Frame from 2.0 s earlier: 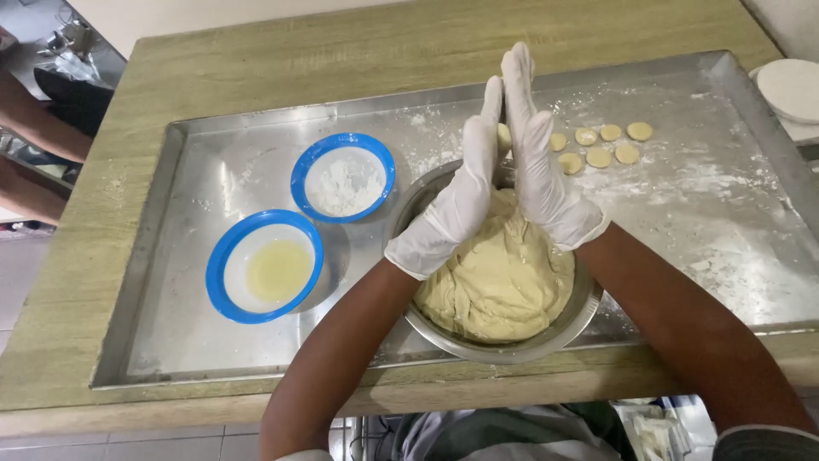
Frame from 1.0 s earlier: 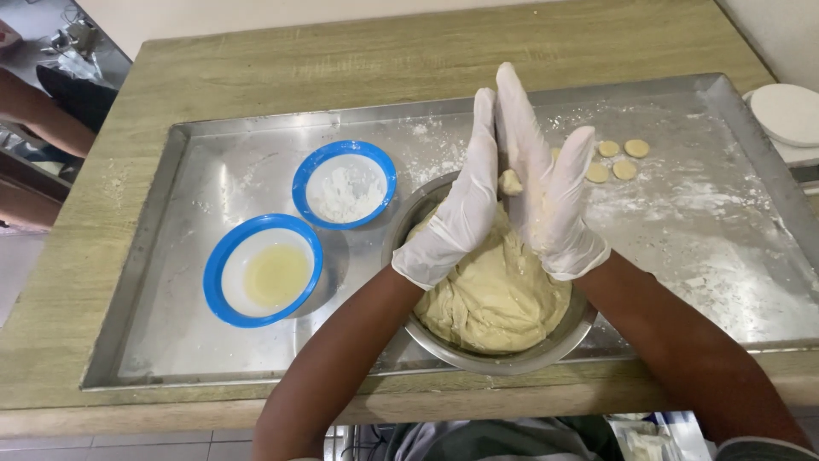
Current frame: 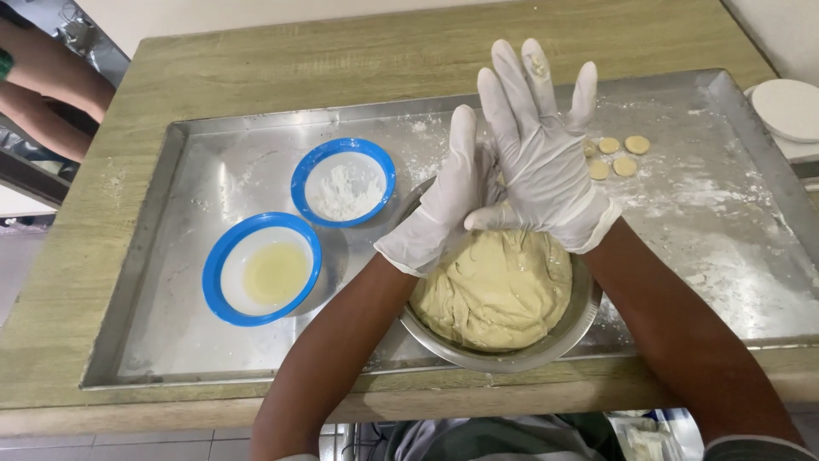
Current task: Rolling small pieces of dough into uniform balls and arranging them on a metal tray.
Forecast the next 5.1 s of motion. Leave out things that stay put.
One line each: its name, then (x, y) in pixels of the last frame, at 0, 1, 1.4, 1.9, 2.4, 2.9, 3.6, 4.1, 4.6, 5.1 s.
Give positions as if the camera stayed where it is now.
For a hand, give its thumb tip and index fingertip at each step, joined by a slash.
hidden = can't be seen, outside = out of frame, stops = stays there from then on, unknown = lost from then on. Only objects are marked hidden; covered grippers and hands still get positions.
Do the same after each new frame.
small pale dough ball: hidden hidden hidden hidden (525, 191) (522, 192) (502, 137) (517, 121) (533, 105) (474, 155)
left hand: (469, 107)/(537, 97) (533, 158)/(542, 161) (536, 163)/(540, 168) (539, 166)/(549, 138) (539, 164)/(542, 173) (536, 161)/(532, 175) (500, 122)/(502, 114) (479, 101)/(494, 102) (453, 97)/(482, 91) (412, 104)/(485, 91)
right hand: (455, 216)/(488, 74) (481, 213)/(520, 71) (484, 220)/(518, 81) (485, 217)/(523, 73) (487, 216)/(516, 77) (474, 213)/(516, 74) (483, 158)/(513, 73) (508, 128)/(498, 118) (515, 126)/(514, 85) (465, 165)/(463, 135)

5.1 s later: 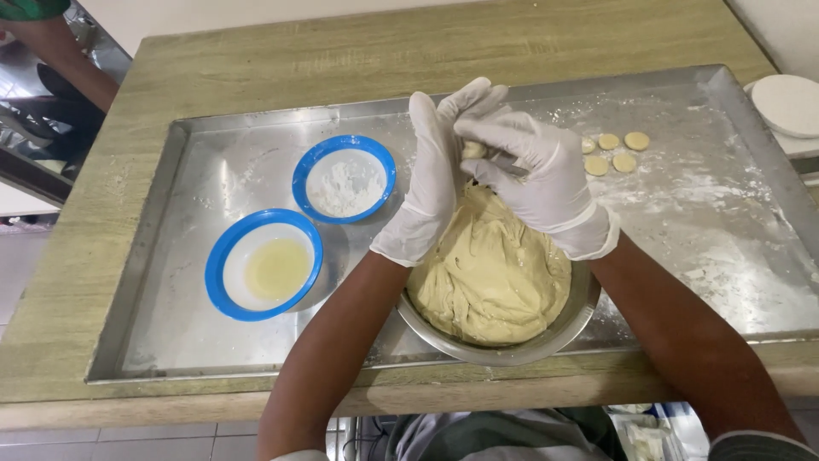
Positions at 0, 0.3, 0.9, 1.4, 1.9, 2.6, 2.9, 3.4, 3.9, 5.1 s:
small pale dough ball: (472, 150) (450, 148) (409, 144) hidden hidden hidden hidden hidden hidden (419, 155)
left hand: (410, 99)/(482, 86) (354, 108)/(412, 72) (345, 99)/(366, 44) (459, 111)/(444, 50) (490, 140)/(462, 67) (314, 56)/(302, 1) (351, 86)/(330, 15) (347, 61)/(335, 15) (326, 42)/(343, 12) (338, 94)/(414, 51)
right hand: (463, 160)/(461, 130) (438, 216)/(420, 157) (461, 182)/(432, 139) (466, 199)/(456, 110) (514, 199)/(499, 73) (429, 201)/(437, 187) (405, 239)/(432, 225) (417, 219)/(417, 225) (412, 211)/(410, 217) (440, 167)/(416, 143)

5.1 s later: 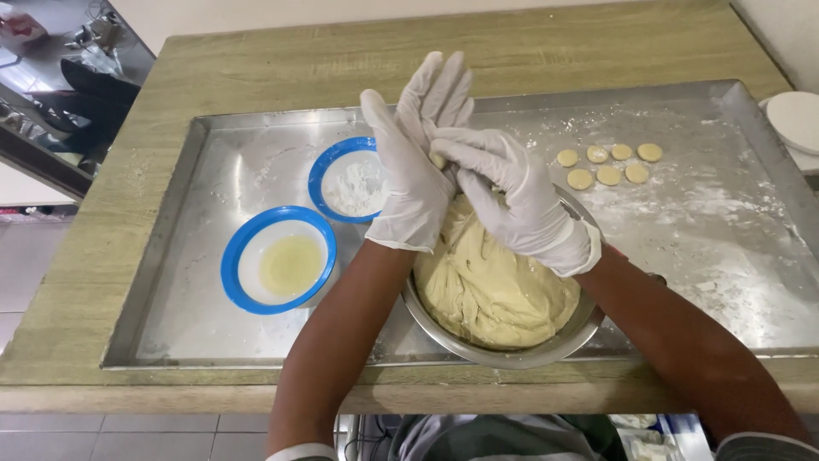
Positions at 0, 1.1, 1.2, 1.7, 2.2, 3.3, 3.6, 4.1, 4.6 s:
small pale dough ball: (439, 159) (472, 146) (440, 151) (478, 151) hidden (416, 154) hidden hidden hidden
left hand: (362, 96)/(437, 57) (401, 108)/(459, 61) (360, 99)/(415, 46) (426, 113)/(468, 65) (383, 107)/(449, 63) (336, 98)/(396, 50) (397, 118)/(463, 75) (394, 117)/(399, 71) (562, 237)/(578, 114)
right hand: (459, 171)/(437, 146) (465, 206)/(480, 99) (450, 240)/(449, 126) (470, 219)/(482, 97) (437, 266)/(440, 135) (444, 275)/(428, 158) (465, 233)/(473, 116) (473, 252)/(450, 130) (671, 100)/(550, 52)

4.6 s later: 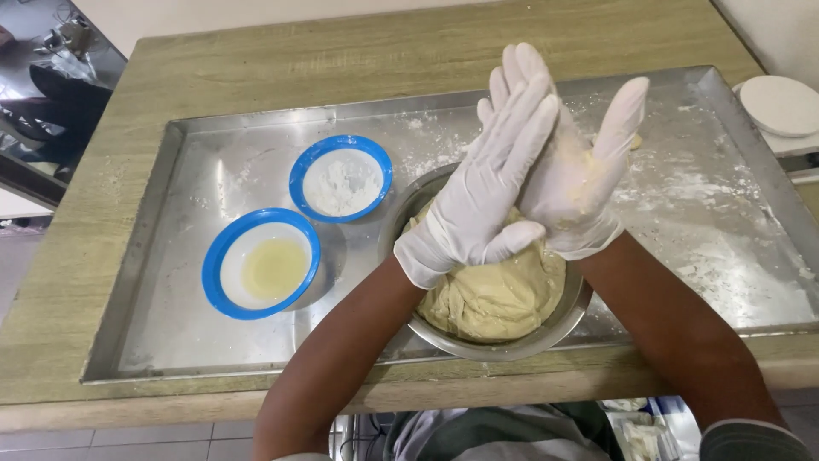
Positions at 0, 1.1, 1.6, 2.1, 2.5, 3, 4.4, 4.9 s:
small pale dough ball: hidden (535, 168) (539, 173) (542, 176) (546, 179) (515, 133) hidden hidden
left hand: (539, 231)/(550, 107) (547, 181)/(550, 103) (562, 195)/(572, 138) (558, 195)/(565, 151) (555, 189)/(563, 158) (520, 142)/(525, 112) (490, 121)/(498, 98) (429, 88)/(437, 143)
right hand: (638, 90)/(521, 45) (657, 89)/(531, 37) (682, 69)/(589, 22) (669, 66)/(579, 22) (669, 68)/(589, 20) (605, 63)/(559, 35) (469, 149)/(483, 104) (465, 146)/(491, 94)

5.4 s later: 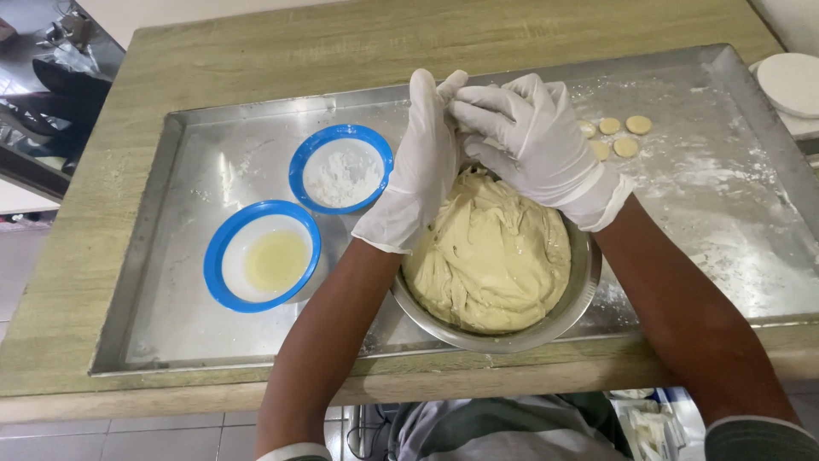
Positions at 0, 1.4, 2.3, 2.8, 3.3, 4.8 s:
left hand: (411, 77)/(463, 75) (297, 86)/(372, 41) (384, 99)/(467, 77) (371, 94)/(454, 59) (382, 102)/(456, 63) (332, 104)/(380, 66)
right hand: (468, 136)/(455, 108) (426, 199)/(417, 129) (440, 205)/(436, 101) (429, 231)/(421, 110) (433, 243)/(418, 120) (426, 223)/(413, 142)

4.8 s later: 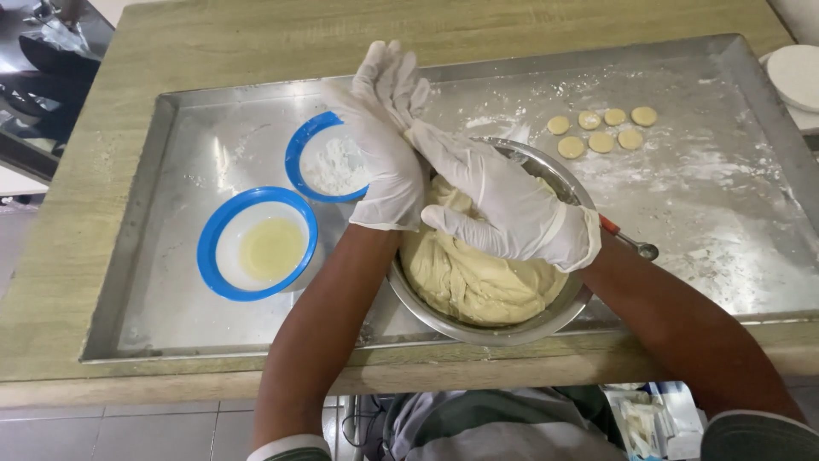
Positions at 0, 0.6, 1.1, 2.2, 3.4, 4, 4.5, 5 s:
small pale dough ball: hidden (433, 152) (534, 86) (664, 131) (659, 132) stops
left hand: (330, 87)/(380, 49) (350, 82)/(408, 49) (345, 76)/(394, 44) (415, 71)/(429, 54) (413, 71)/(431, 53) (416, 72)/(431, 54) (423, 73)/(429, 55) (422, 75)/(430, 57)
right hand: (427, 214)/(414, 129) (442, 168)/(432, 121) (524, 106)/(524, 85) (653, 139)/(664, 126) (665, 120)/(678, 117) (658, 130)/(673, 117) (653, 134)/(672, 115) (664, 127)/(670, 113)

